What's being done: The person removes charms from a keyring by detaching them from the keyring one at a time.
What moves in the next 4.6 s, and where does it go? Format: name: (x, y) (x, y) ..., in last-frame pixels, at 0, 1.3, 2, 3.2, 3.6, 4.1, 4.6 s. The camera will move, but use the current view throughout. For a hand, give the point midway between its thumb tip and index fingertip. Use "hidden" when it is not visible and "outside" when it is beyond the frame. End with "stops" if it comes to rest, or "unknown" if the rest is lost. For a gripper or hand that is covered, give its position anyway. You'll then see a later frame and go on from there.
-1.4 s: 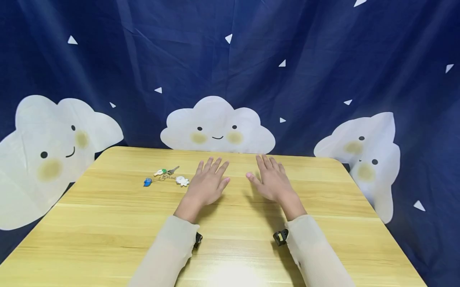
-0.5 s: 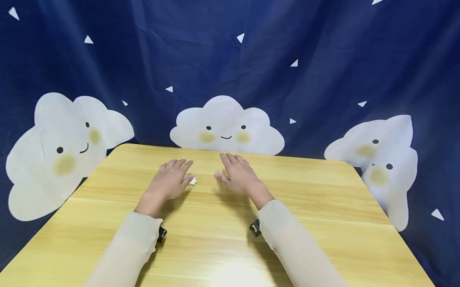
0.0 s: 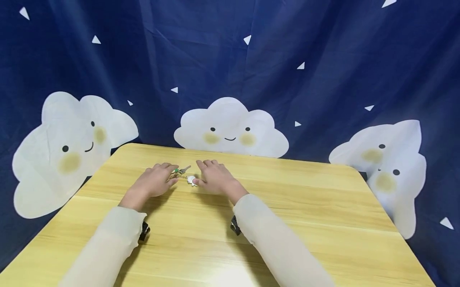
keyring with key and blue and green charms: (178, 173) (174, 172) (175, 172) (179, 170) (189, 167) (204, 163) (220, 168)
white astronaut charm: (192, 181) hidden hidden (188, 174) (198, 169) (212, 166) (226, 168)
left hand: (176, 173) (172, 179) (171, 180) (170, 164) (179, 157) (197, 154) (213, 162)
right hand: (193, 171) (175, 178) (179, 180) (184, 165) (193, 159) (209, 155) (223, 157)

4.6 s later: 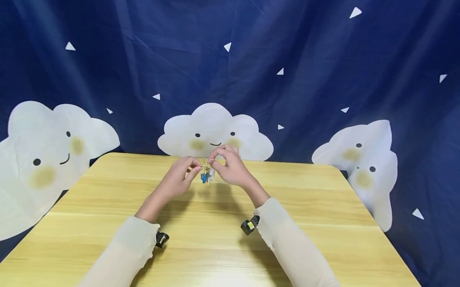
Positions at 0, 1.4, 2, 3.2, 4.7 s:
keyring with key and blue and green charms: (205, 174) (227, 173) (227, 177) (230, 173) (234, 175)
white astronaut charm: (211, 174) (237, 176) (237, 181) (233, 185) (241, 183)
left hand: (199, 169) (224, 165) (225, 166) (229, 164) (231, 164)
right hand: (209, 162) (235, 164) (235, 171) stops

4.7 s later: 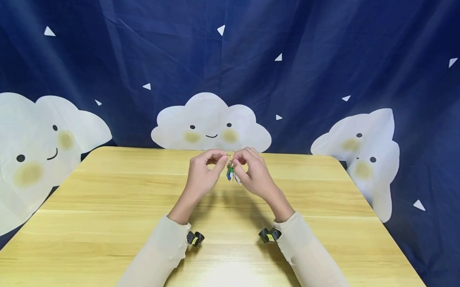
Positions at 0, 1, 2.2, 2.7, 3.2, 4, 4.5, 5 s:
white astronaut charm: (237, 177) (234, 179) (227, 181) (230, 179) (228, 182) stops

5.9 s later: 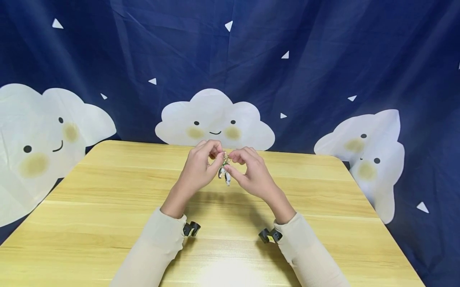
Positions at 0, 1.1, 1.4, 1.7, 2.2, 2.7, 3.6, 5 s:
keyring with key and blue and green charms: (224, 167) (228, 166) (230, 167) (231, 166) (226, 166) (230, 166) stops
white astronaut charm: (228, 179) (236, 178) (238, 180) (239, 180) (236, 179) (238, 179) (242, 174) (244, 173)
left hand: (220, 153) (223, 153) (225, 153) (227, 153) (225, 151) (227, 152) (230, 154) (231, 153)
right hand: (226, 163) (234, 161) (235, 162) (236, 162) (232, 164) (236, 163) (242, 157) (242, 157)

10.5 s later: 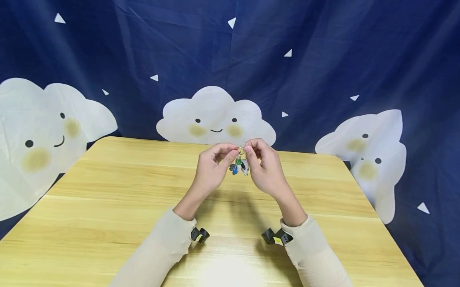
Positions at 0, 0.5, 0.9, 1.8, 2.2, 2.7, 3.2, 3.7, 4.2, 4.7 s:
white astronaut charm: (245, 167) (242, 168) (241, 169) (247, 168) (248, 177) (253, 180) (254, 177) stops
right hand: (244, 150) (242, 150) (241, 151) (246, 151) (249, 165) (258, 167) (258, 166) (258, 166) (253, 158) (244, 163)

